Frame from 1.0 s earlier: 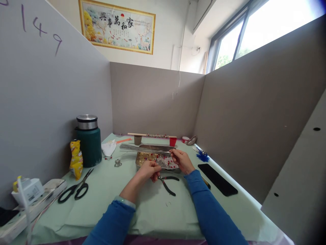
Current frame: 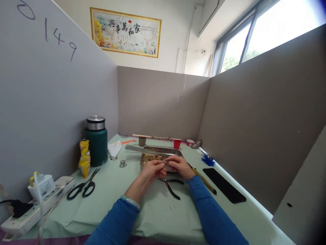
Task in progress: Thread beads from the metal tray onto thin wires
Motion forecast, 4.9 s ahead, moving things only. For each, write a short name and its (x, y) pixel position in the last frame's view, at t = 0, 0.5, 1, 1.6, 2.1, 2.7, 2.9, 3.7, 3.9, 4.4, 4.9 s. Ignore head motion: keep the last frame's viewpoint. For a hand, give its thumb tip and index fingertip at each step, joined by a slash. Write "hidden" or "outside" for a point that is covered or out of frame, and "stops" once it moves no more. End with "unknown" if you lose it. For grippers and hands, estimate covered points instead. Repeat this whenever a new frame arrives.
left hand: (166, 164)/(166, 165) (166, 161)/(166, 166) (167, 163)/(165, 168) (160, 158)/(162, 161) (159, 158)/(162, 162) (163, 164)/(162, 168) (161, 167)/(161, 173) (166, 166)/(166, 170) (169, 173)/(167, 178) (170, 173)/(168, 180) (162, 157)/(162, 164)

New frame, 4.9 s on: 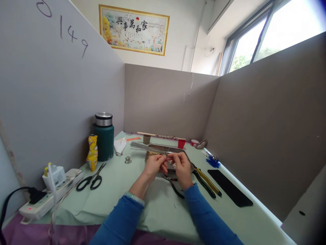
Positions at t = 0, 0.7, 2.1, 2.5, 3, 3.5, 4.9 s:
left hand: (168, 156)/(167, 162) (165, 154)/(165, 159) (168, 158)/(169, 161) (169, 158)/(170, 161) (165, 157)/(166, 157) (167, 162)/(170, 167) (166, 157)/(165, 159)
right hand: (176, 154)/(172, 156) (171, 161)/(167, 160) (170, 159)/(169, 163) (171, 158)/(170, 161) (169, 159)/(167, 166) (170, 159)/(166, 156) (168, 159)/(165, 159)

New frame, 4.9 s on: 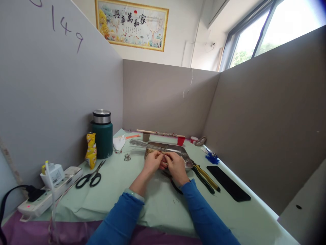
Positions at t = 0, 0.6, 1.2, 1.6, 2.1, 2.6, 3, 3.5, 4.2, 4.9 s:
thin beaded wire: (164, 156) (165, 157) (165, 157) (158, 151) (156, 150) (162, 151) (163, 152) (167, 157) stops
left hand: (165, 155)/(164, 156) (167, 156)/(166, 159) (166, 154)/(165, 157) (156, 147)/(155, 150) (156, 147)/(155, 151) (161, 150)/(159, 154) (163, 152)/(161, 156) (169, 159)/(165, 163) stops
right hand: (167, 156)/(164, 156) (167, 156)/(165, 157) (168, 155)/(166, 157) (170, 153)/(168, 151) (163, 166)/(162, 164) (167, 155)/(168, 155) (170, 151)/(170, 151) (178, 146)/(175, 146) stops

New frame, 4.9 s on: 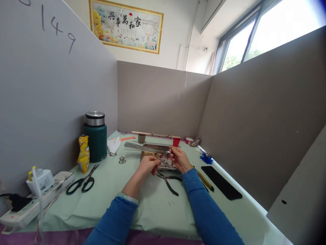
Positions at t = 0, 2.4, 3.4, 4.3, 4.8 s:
thin beaded wire: (161, 159) (156, 154) (160, 158) stops
left hand: (162, 161)/(159, 165) (156, 153)/(159, 154) (159, 156)/(161, 158) (162, 158)/(163, 162) (159, 157)/(162, 158)
right hand: (172, 148)/(170, 147) (175, 210)/(168, 210) (162, 156)/(161, 157) (165, 156)/(163, 158) (165, 156)/(164, 158)

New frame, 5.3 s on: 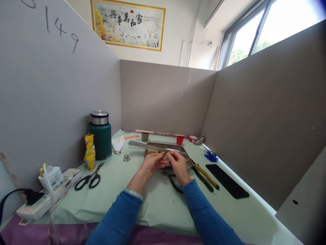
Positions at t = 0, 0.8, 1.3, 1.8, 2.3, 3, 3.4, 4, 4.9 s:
thin beaded wire: (165, 157) (166, 157) (169, 161) (169, 163) (171, 162) (167, 157) stops
left hand: (164, 155)/(165, 156) (165, 156)/(166, 157) (171, 164)/(170, 168) (173, 167)/(174, 174) (174, 167)/(173, 170) (167, 156)/(168, 160) (167, 158)/(170, 158) (165, 154)/(167, 158) (166, 159)/(166, 164)

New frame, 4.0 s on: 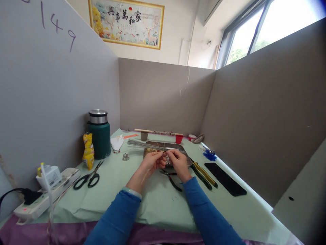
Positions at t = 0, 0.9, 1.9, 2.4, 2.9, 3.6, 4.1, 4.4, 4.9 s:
left hand: (164, 153)/(166, 156) (165, 157)/(165, 163) (167, 155)/(167, 161) (167, 156)/(166, 161) (164, 159)/(164, 165) (171, 158)/(170, 162) (163, 151)/(162, 153) (165, 152)/(166, 153) (165, 153)/(164, 152)
right hand: (168, 152)/(167, 154) (168, 152)/(167, 157) (167, 151)/(168, 155) (167, 151)/(168, 155) (162, 150)/(162, 153) (171, 150)/(170, 154) (166, 155)/(162, 157) (170, 152)/(168, 152) (169, 152)/(167, 153)

